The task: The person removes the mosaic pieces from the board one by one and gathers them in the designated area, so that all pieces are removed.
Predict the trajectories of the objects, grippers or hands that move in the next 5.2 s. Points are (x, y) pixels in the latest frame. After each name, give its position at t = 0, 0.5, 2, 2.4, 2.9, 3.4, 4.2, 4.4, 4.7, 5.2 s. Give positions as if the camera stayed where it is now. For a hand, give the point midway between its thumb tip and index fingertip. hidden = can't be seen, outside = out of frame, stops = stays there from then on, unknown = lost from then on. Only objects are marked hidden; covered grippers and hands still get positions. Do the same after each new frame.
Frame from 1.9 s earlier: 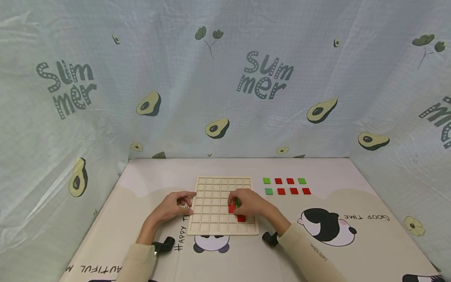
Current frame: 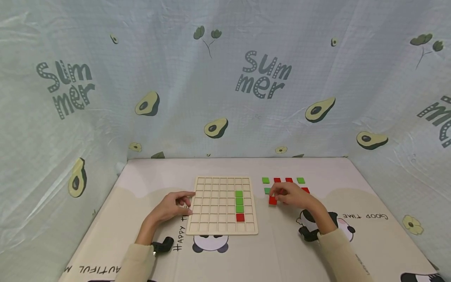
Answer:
right hand: (271, 198) (270, 199) (267, 204) (267, 204) (267, 204) (267, 203) (267, 196) (262, 195) (252, 190) (237, 192)

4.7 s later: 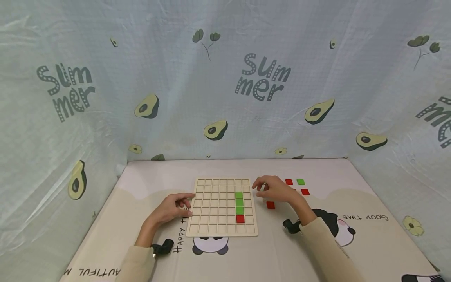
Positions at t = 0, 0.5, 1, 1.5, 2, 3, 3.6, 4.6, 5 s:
green square mosaic tile: (239, 196) (239, 196) (239, 196) (238, 196) (238, 196) (239, 195) (239, 194) (267, 192) (278, 196)
right hand: (252, 192) (237, 193) (235, 194) (235, 195) (236, 195) (237, 193) (237, 190) (264, 189) (275, 192)

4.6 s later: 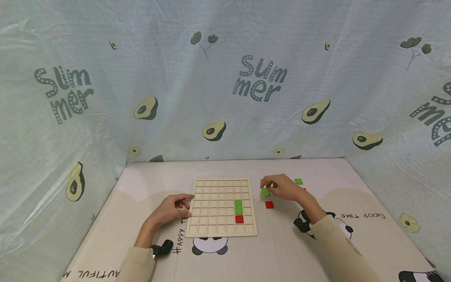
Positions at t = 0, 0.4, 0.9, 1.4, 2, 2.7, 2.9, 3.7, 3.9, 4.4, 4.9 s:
green square mosaic tile: (265, 192) (276, 195) (282, 200) (282, 203) (282, 204) (281, 204) (282, 204) (281, 204) (281, 205) (281, 205) hidden
right hand: (262, 189) (273, 192) (281, 196) (279, 200) (279, 201) (278, 204) (279, 205) (278, 205) (276, 203) (258, 196) (238, 198)

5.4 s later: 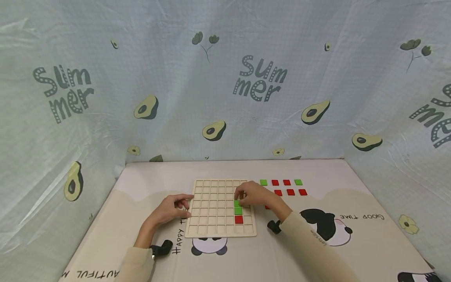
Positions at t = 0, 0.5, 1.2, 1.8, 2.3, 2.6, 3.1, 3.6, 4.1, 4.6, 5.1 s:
green square mosaic tile: (237, 204) (237, 203) (238, 204) (237, 203) (237, 203) (237, 202) (244, 200) (255, 197) (267, 196) (279, 198) (289, 200)
right hand: (234, 201) (234, 203) (235, 203) (235, 201) (234, 200) (235, 199) (240, 197) (252, 195) (265, 194) (277, 196) (287, 196)

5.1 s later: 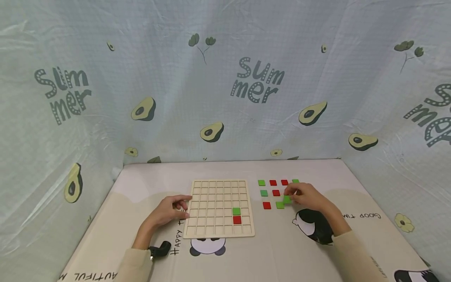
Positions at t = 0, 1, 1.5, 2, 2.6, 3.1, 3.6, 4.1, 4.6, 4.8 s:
right hand: (285, 196) (290, 200) (289, 202) (288, 204) (288, 205) (288, 204) (285, 200) (274, 198) (260, 197) (254, 198)

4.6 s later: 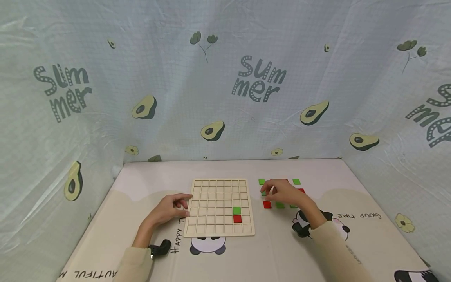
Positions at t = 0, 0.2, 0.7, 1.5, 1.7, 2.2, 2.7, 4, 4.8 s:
right hand: (260, 196) (254, 197) (241, 202) (236, 210) (236, 210) (235, 210) (234, 210) (233, 208) (233, 206)

